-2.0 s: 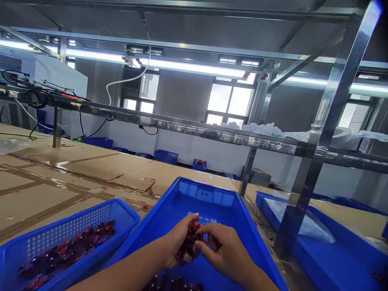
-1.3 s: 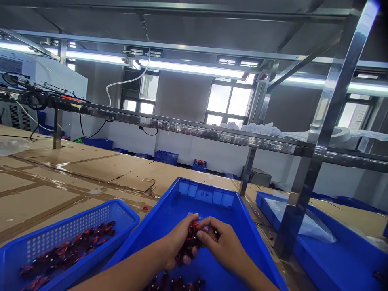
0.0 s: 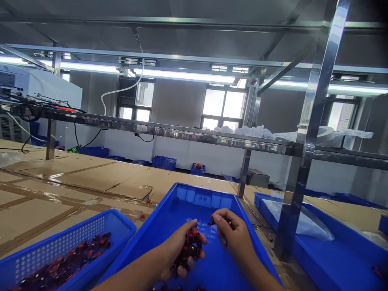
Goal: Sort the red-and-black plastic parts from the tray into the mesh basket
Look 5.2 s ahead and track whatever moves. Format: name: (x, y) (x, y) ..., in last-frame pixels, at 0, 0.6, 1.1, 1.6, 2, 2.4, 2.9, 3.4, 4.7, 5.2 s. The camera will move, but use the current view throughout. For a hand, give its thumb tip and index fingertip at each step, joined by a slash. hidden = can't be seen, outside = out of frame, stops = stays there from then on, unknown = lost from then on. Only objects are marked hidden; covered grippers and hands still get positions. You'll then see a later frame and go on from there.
handful of red-and-black plastic parts: (189, 249) (193, 260) (194, 259) (191, 252) (190, 249) (188, 246) (188, 248) (186, 251) hidden (167, 222)
small bunch of red-and-black plastic parts: hidden hidden hidden hidden (228, 234) (214, 236) (216, 242) hidden hidden hidden
left hand: (197, 217)/(205, 243) (197, 219)/(209, 262) (203, 224)/(207, 255) (203, 224)/(206, 246) (200, 223)/(205, 243) (199, 225)/(201, 241) (195, 235)/(202, 246) (195, 239)/(202, 242) unknown
right hand: (215, 217)/(211, 222) (201, 234)/(203, 245) (204, 226)/(211, 248) (206, 221)/(209, 245) (218, 215)/(218, 231) (200, 238)/(197, 229) (202, 247)/(194, 232) (203, 242)/(197, 233) (85, 239)/(93, 240) (166, 226)/(161, 220)

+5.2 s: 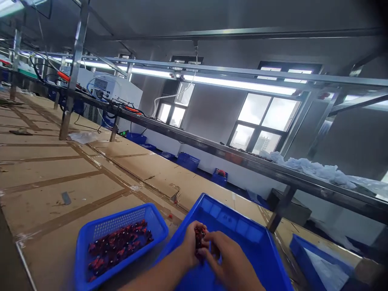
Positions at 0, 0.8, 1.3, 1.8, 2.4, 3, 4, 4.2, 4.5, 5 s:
handful of red-and-black plastic parts: (200, 238) (211, 262) (213, 267) (215, 268) (215, 269) (218, 271) (220, 278) (222, 279) (218, 275) (220, 271)
bunch of red-and-black plastic parts: hidden hidden hidden (240, 287) (245, 285) (251, 284) (241, 279) (244, 278) (245, 276) (246, 272)
left hand: (205, 220)/(209, 228) (217, 247)/(219, 255) (220, 250)/(220, 259) (221, 253)/(220, 265) (222, 250)/(224, 262) (224, 247)/(227, 266) (224, 237)/(230, 275) (227, 240)/(231, 277) (227, 250)/(227, 272) (232, 248)/(234, 257)
right hand: (204, 250)/(200, 241) outside/(211, 288) (227, 277)/(225, 270) (221, 283)/(220, 274) (228, 265)/(227, 267) (241, 255)/(244, 277) (226, 271)/(221, 261) (229, 265)/(225, 258) (231, 272)/(227, 260) (232, 260)/(229, 259)

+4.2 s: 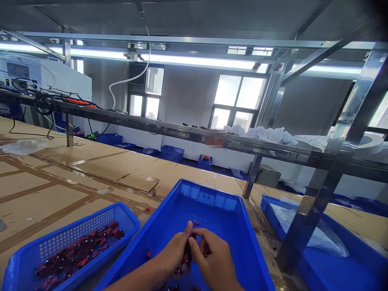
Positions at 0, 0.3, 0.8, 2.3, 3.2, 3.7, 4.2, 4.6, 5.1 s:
handful of red-and-black plastic parts: (185, 256) (183, 254) (185, 249) (183, 245) (180, 253) (182, 247) (184, 251) (182, 252) (185, 253)
bunch of red-and-black plastic parts: (206, 249) (206, 246) (208, 242) (203, 254) (199, 258) (217, 245) (202, 249) (211, 245) (200, 253)
left hand: (190, 220)/(196, 252) (192, 228)/(192, 248) (195, 226)/(200, 232) (187, 214)/(192, 238) (187, 216)/(194, 243) (184, 214)/(196, 237) (189, 219)/(199, 238) (186, 215)/(198, 234) (187, 221)/(196, 229)
right hand: (192, 241)/(189, 237) (190, 249)/(188, 238) (194, 237)/(193, 236) (190, 253)/(186, 242) (186, 255)/(181, 246) (214, 221)/(207, 232) (192, 250)/(185, 244) (199, 237)/(195, 242) (187, 253)/(183, 249)

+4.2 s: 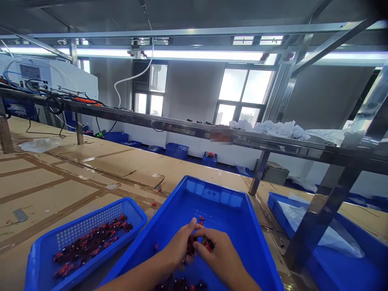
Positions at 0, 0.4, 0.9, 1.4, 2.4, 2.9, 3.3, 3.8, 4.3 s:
bunch of red-and-black plastic parts: (208, 244) (217, 241) (206, 248) (214, 246) (214, 249) (214, 250) (197, 261) (213, 251) (217, 246)
left hand: (195, 215)/(205, 233) (192, 210)/(203, 230) (193, 216)/(201, 225) (190, 212)/(201, 228) (187, 212)/(197, 215) (185, 208)/(200, 220) (182, 208)/(198, 221) (188, 236)/(195, 220) (183, 214)/(185, 206)
right hand: (198, 245)/(190, 239) (205, 233)/(201, 237) (193, 248)/(189, 243) (208, 225)/(209, 243) (195, 232)/(197, 244) (208, 222)/(202, 232) (186, 259)/(182, 257) (206, 224)/(202, 240) (209, 221)/(203, 230)

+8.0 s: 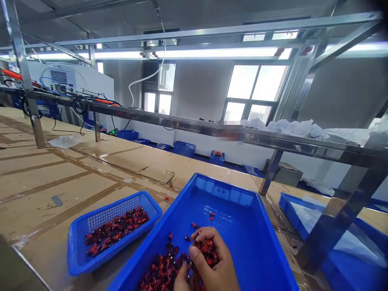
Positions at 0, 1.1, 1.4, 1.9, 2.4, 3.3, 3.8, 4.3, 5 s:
bunch of red-and-black plastic parts: (207, 251) (202, 259) (208, 250) (206, 257) (215, 252) (223, 254) (223, 248) (231, 243) (235, 245)
right hand: (193, 245)/(197, 245) (194, 256)/(187, 239) (194, 246)/(194, 234) (198, 248)/(191, 247) (209, 232)/(202, 225) (215, 233)/(208, 235) (221, 222)/(213, 228) (230, 217)/(220, 221) (232, 220)/(227, 226)

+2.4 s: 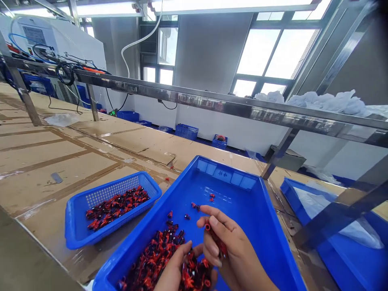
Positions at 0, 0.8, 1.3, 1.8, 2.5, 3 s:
large handful of red-and-black plastic parts: (195, 273) hidden hidden (194, 271) (194, 279) (192, 283)
bunch of red-and-black plastic parts: (216, 239) (225, 242) (224, 233) (234, 231) (238, 233) (233, 221)
right hand: (210, 218)/(202, 210) (216, 219)/(209, 221) (224, 207)/(214, 213) (235, 203)/(223, 207) (237, 206)/(231, 212) (233, 207)/(231, 208)

